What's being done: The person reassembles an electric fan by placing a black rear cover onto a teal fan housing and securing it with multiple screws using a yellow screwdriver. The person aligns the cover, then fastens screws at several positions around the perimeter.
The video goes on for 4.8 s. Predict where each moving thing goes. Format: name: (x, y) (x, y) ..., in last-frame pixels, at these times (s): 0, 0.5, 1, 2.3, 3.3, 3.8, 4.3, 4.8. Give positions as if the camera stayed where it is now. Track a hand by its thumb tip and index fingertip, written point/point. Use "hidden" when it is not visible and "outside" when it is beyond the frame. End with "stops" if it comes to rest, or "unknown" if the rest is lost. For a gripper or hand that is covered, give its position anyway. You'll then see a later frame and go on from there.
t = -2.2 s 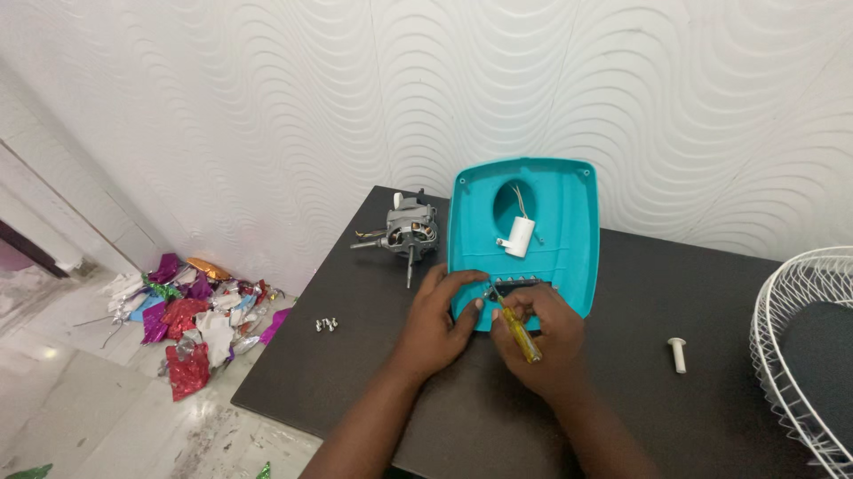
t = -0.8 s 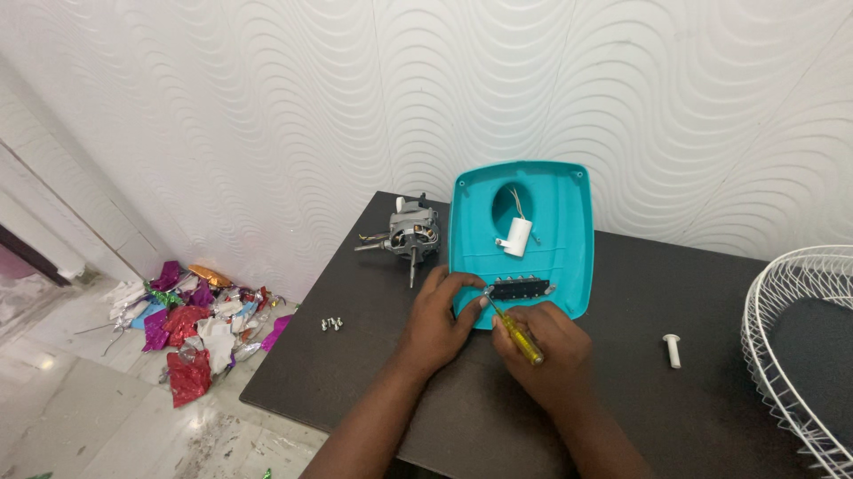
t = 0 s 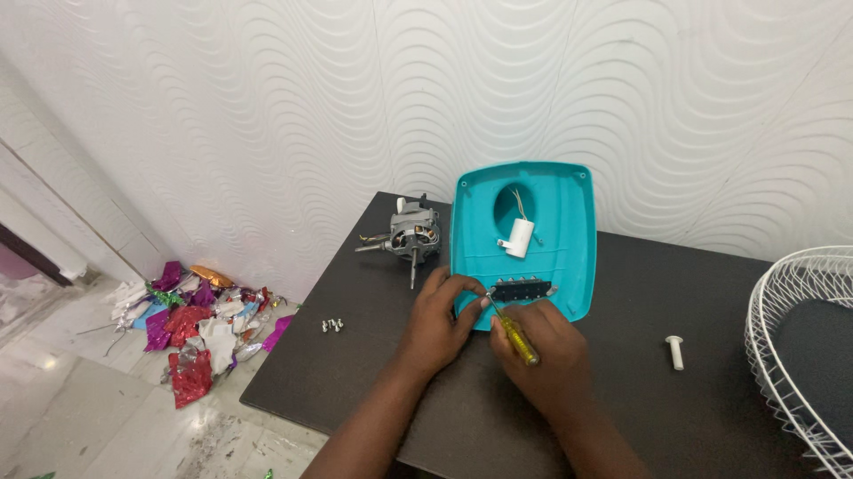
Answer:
right hand: (494, 324)/(506, 313) (492, 327)/(504, 309) (487, 322)/(496, 309) (490, 320)/(507, 312) (493, 330)/(499, 308) (489, 325)/(500, 312) (487, 321)/(510, 323) (497, 312)/(527, 338)

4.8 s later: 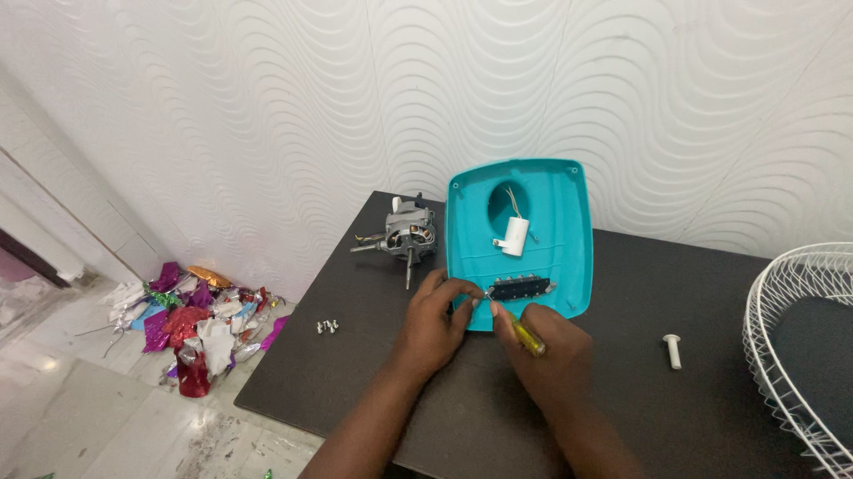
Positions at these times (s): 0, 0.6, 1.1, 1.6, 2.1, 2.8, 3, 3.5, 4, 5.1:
yellow screwdriver: (520, 330) (511, 329) (505, 316) (519, 316) (512, 323) (510, 317) (508, 318) (521, 323) (507, 327) (526, 322)
right hand: (494, 312)/(525, 339) (494, 324)/(501, 305) (490, 313)/(504, 297) (494, 310)/(512, 310) (493, 319)/(503, 304) (490, 310)/(505, 302) (490, 312)/(506, 307) (497, 308)/(524, 327) (488, 320)/(502, 310) (496, 309)/(518, 316)

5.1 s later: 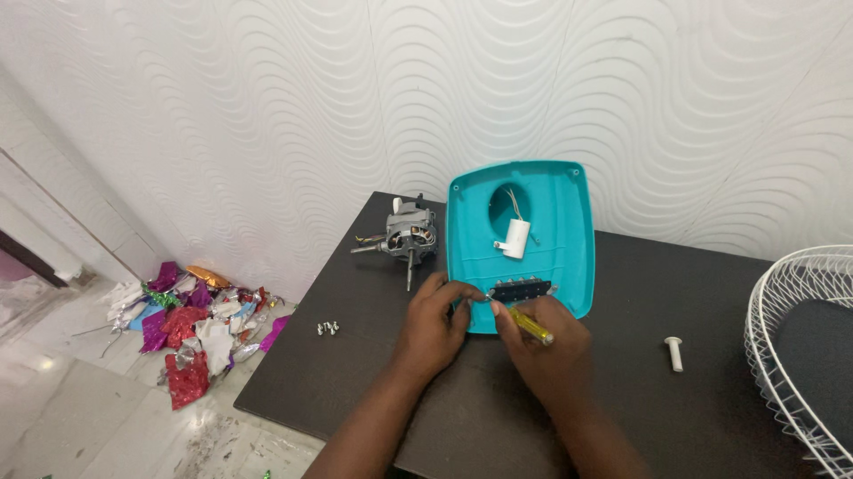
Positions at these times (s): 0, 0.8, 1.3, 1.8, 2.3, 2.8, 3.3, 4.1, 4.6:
yellow screwdriver: (525, 323) (557, 322) (574, 322) (535, 334) (530, 331) (537, 335) stops
left hand: (467, 306)/(479, 295) (451, 300)/(473, 276) stops
right hand: (495, 310)/(518, 318) (529, 298)/(539, 298) (547, 292)/(549, 312) (511, 315)/(522, 313) (508, 314)/(519, 314) (515, 313)/(524, 315) (511, 316)/(521, 316) (516, 315)/(525, 317) (519, 312)/(528, 314)

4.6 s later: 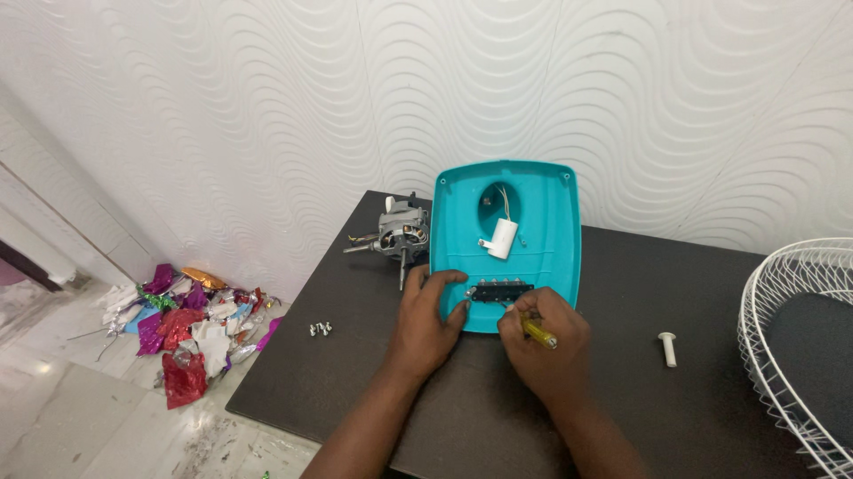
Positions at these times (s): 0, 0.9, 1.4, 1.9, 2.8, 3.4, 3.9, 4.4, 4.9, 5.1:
teal fan housing: (505, 246) (504, 247) (504, 247) (505, 247) (505, 247) (508, 248) (521, 247) (511, 248) (525, 250) (523, 250)
yellow screwdriver: (533, 330) (547, 327) (535, 331) (552, 327) (553, 328) (558, 329) (614, 314) (617, 316) (580, 306) (557, 311)
left hand: (467, 306)/(463, 275) (467, 308)/(461, 276) (465, 307)/(460, 277) (467, 307)/(462, 276) (467, 306)/(463, 276) (467, 306)/(463, 276) (455, 302)/(426, 254) (450, 298)/(432, 256) (458, 303)/(440, 259) (456, 302)/(432, 253)
right hand: (512, 310)/(521, 311) (525, 309)/(533, 308) (513, 317)/(526, 320) (527, 310)/(538, 314) (530, 309)/(544, 316) (537, 309)/(547, 314) (602, 278)/(598, 291) (604, 278)/(600, 290) (558, 285)/(572, 279) (540, 291)/(547, 281)

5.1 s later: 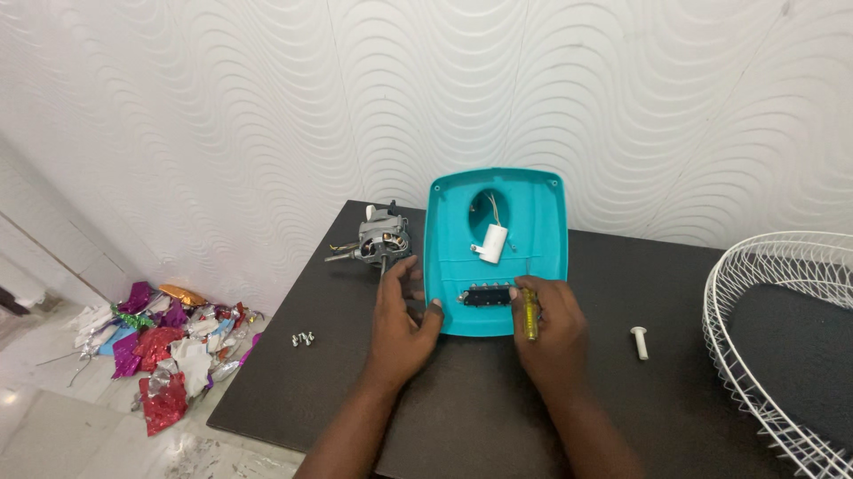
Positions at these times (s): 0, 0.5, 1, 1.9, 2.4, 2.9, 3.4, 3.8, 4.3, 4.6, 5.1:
yellow screwdriver: (529, 309) (542, 317) (575, 339) (562, 342) stops
black vented cover: (796, 357) (796, 357) (796, 357) (796, 357) (796, 357) outside outside outside (722, 261) (619, 228) (558, 227)
left hand: (434, 304)/(409, 258) (438, 304)/(412, 256) (436, 305)/(428, 262) (552, 340)/(577, 313) (716, 330)/(726, 307) (753, 336)/(724, 297) (765, 322)/(735, 296) (733, 246)/(716, 230) (585, 219)/(570, 185) (523, 215)/(514, 192) (461, 231)/(460, 212)
right hand: (513, 290)/(519, 281) (545, 311)/(539, 281) (574, 337)/(582, 314) (597, 341)/(606, 315) (804, 336)/(810, 329) outside outside outside (756, 291)/(815, 276) (659, 263)/(686, 243) (602, 281)/(644, 245)

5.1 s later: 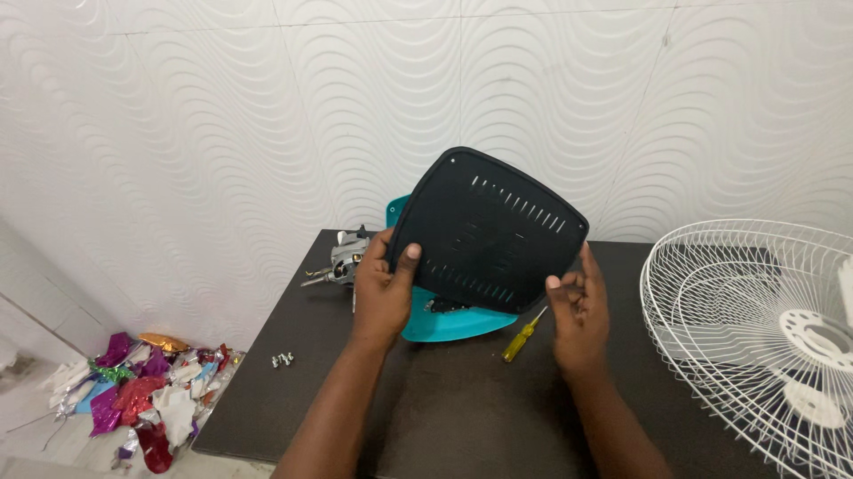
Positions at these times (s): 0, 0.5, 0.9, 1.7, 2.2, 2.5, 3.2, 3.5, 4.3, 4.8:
teal fan housing: (450, 317) (450, 317) (450, 317) (450, 317) (450, 317) (450, 317) hidden hidden hidden (497, 216)
black vented cover: (488, 230) (536, 250) (551, 285) (502, 260) (487, 246) (464, 257) (453, 264) (452, 264) (445, 265) (442, 269)
left hand: (416, 244)/(417, 228) (455, 264)/(454, 251) (448, 276)/(467, 256) (423, 260)/(414, 236) (410, 282)/(405, 281) (406, 298)/(395, 309) (404, 306)/(390, 302) (393, 293)/(385, 309) (375, 282)/(403, 276) (366, 280)/(393, 275)
right hand: (550, 281)/(584, 246) (633, 291)/(630, 262) (670, 304)/(638, 281) (595, 284)/(565, 305) (522, 284)/(544, 252) (508, 283)/(530, 250) (506, 286)/(520, 254) (503, 290)/(519, 261) (498, 296)/(520, 265) (508, 291)/(512, 277)

